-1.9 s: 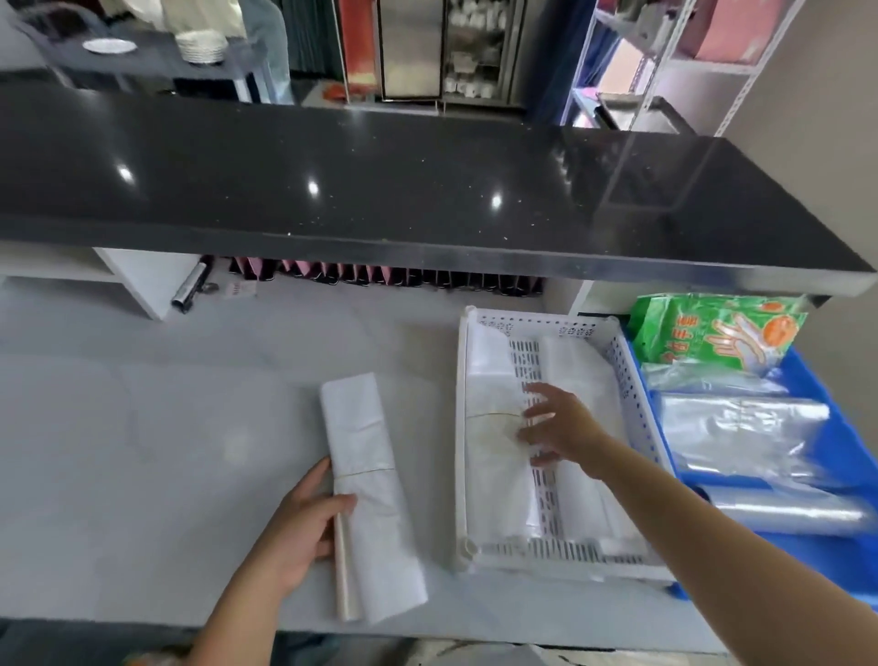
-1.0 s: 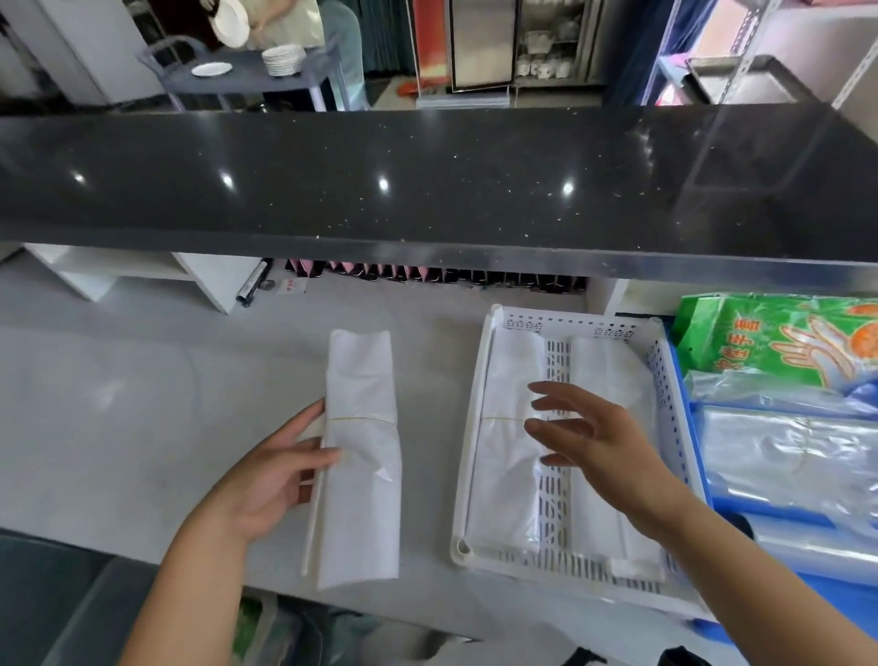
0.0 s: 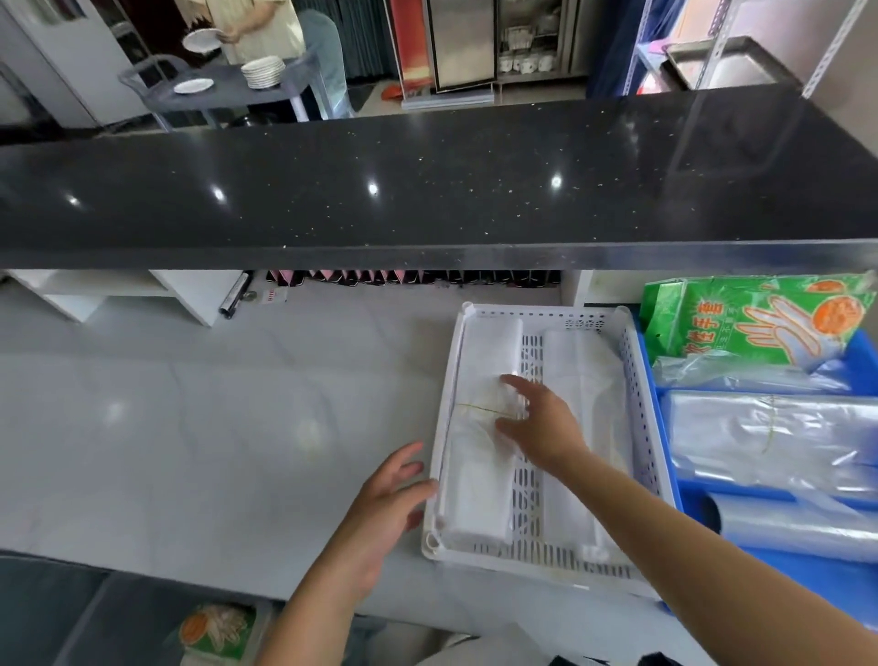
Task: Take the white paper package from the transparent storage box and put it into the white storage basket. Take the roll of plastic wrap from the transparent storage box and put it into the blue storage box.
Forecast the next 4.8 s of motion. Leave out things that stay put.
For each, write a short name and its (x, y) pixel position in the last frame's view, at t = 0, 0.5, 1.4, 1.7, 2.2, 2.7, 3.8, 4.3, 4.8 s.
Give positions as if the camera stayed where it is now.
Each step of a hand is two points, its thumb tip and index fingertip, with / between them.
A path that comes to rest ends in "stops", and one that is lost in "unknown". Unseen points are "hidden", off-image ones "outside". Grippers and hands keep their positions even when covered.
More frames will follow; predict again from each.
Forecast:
left hand: (434, 480)/(428, 439) (421, 507)/(414, 472) outside outside outside outside outside outside outside
right hand: (500, 418)/(504, 373) (489, 434)/(488, 393) outside outside outside outside outside outside outside

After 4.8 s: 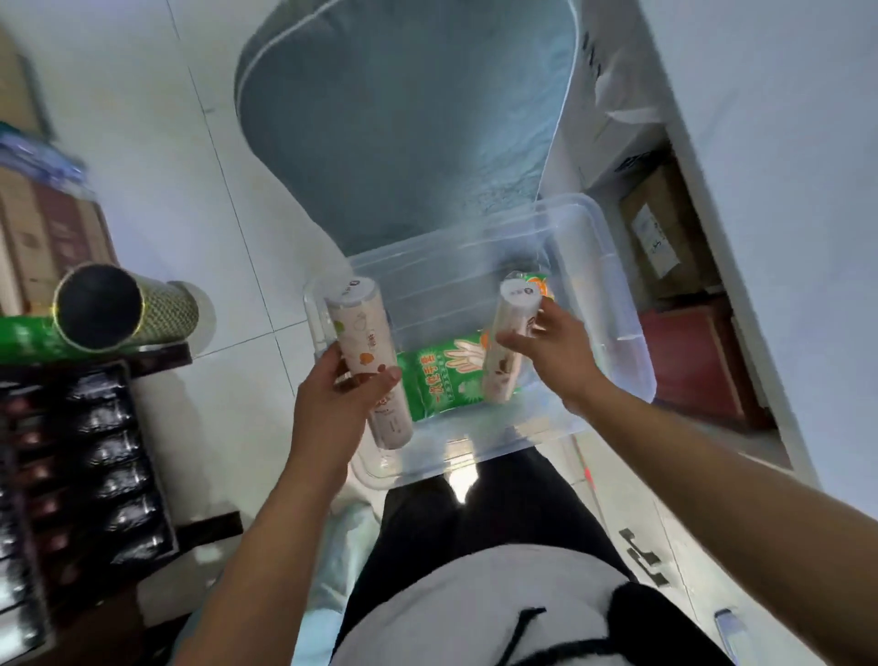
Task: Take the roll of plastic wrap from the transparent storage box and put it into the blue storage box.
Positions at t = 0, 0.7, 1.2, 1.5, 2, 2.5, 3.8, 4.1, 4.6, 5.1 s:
plastic wrap roll with printed label: (370, 363) outside outside outside outside outside outside outside outside outside
plastic wrap roll with printed label: (509, 341) outside outside outside outside outside outside stops
left hand: (395, 373)/(369, 336) outside outside outside outside outside outside outside outside outside
right hand: (499, 339)/(510, 305) outside outside unknown

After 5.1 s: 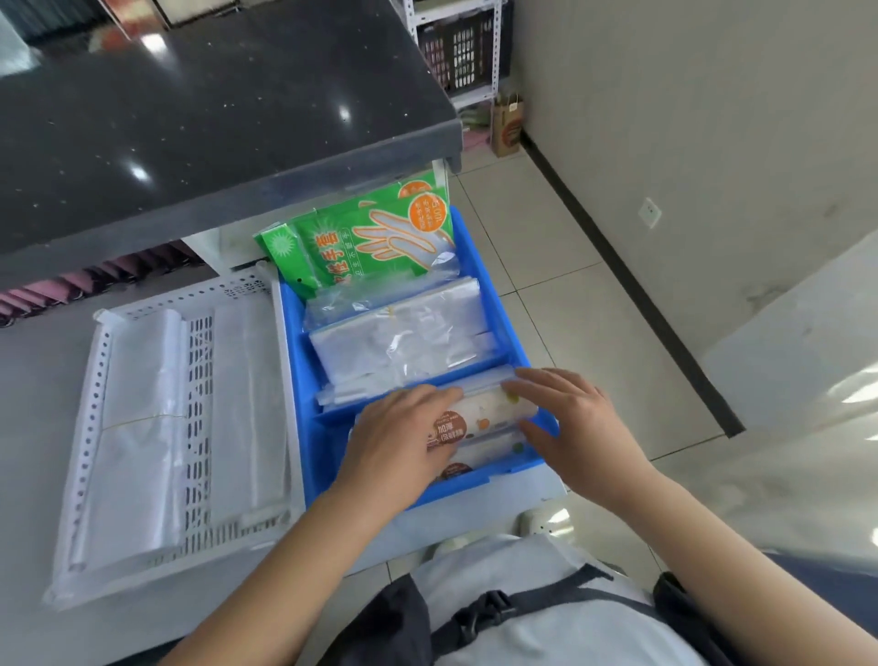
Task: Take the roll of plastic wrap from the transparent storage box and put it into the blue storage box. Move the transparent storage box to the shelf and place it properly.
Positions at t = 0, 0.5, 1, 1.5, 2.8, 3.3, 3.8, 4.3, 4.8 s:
left hand: (451, 442)/(459, 387) (394, 460)/(408, 417) (306, 617)/(247, 556) outside outside outside outside outside outside
right hand: (523, 425)/(503, 387) (528, 424)/(509, 388) (351, 610)/(330, 537) outside outside outside outside outside outside

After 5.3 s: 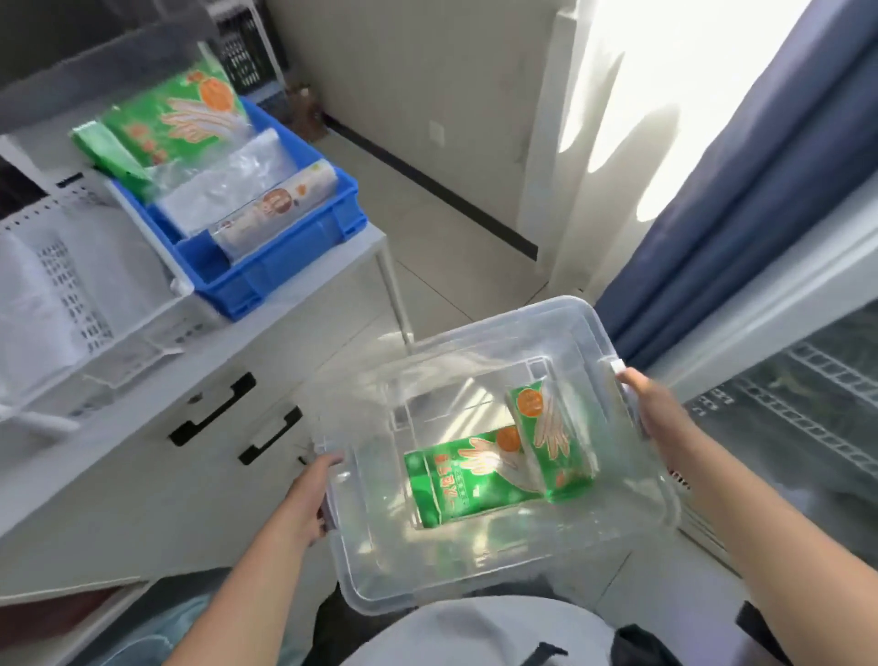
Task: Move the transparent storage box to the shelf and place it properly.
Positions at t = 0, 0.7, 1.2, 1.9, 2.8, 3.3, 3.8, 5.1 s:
transparent storage box: (487, 456) (582, 234) (507, 176) (392, 82) (210, 11) (89, 30) (22, 12) outside
left hand: (348, 459)/(357, 479) (482, 228)/(476, 244) (419, 153)/(409, 174) (297, 79)/(303, 113) (133, 19)/(135, 22) (13, 49)/(19, 64) outside outside
right hand: (610, 375)/(597, 399) (709, 188)/(709, 223) (596, 151)/(596, 159) (452, 38)/(461, 58) outside outside outside outside

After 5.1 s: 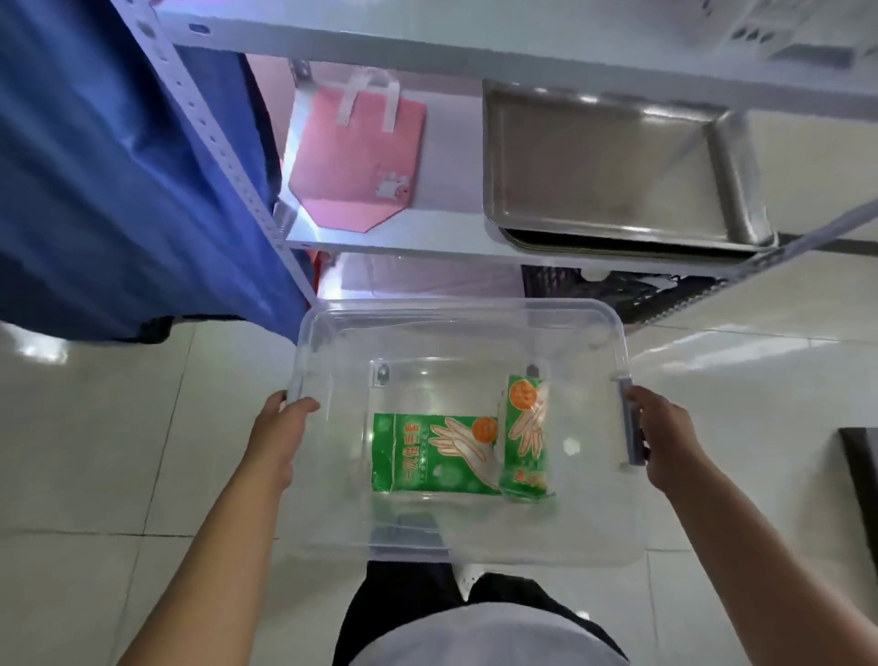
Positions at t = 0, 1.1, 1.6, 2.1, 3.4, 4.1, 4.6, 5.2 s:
transparent storage box: (464, 430) (421, 438) (417, 417) (417, 417) (417, 417) (417, 417) (426, 419) (430, 419)
transparent box lid: (432, 277) (432, 277) (432, 277) (429, 287) (411, 411) (422, 414) (427, 413) (431, 414)
left hand: (315, 402)/(306, 394) (347, 410)/(341, 409) (368, 342)/(357, 344) (378, 322)/(385, 316) (356, 348)/(348, 329) (356, 390)/(344, 372) (354, 401)/(349, 391) (361, 405)/(353, 400)
right hand: (620, 396)/(623, 410) (501, 422)/(502, 425) (482, 404)/(502, 397) (489, 416)/(511, 400) (486, 404)/(498, 386) (486, 419)/(501, 409) (494, 415)/(500, 417) (495, 426)/(501, 427)

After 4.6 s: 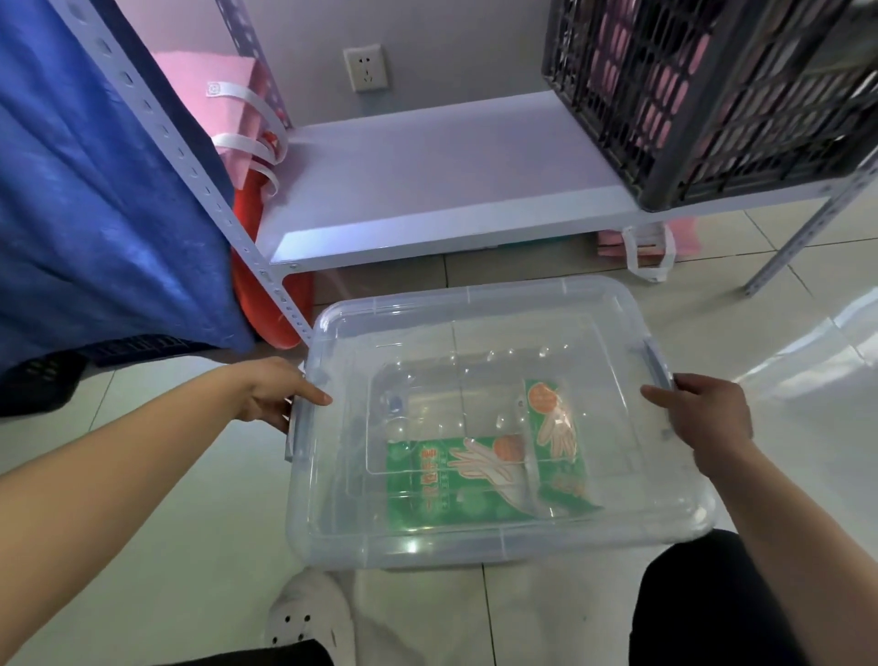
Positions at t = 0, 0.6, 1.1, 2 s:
transparent storage box: (487, 433) (496, 426) (485, 324) (449, 106)
transparent box lid: (487, 415) (495, 410) (474, 301) (448, 72)
left hand: (326, 411)/(320, 400) (340, 415)/(326, 412) (202, 315)/(234, 310) (325, 149)/(211, 49)
right hand: (639, 391)/(653, 395) (653, 411)/(663, 416) (781, 260)/(769, 195) (576, 124)/(678, 5)

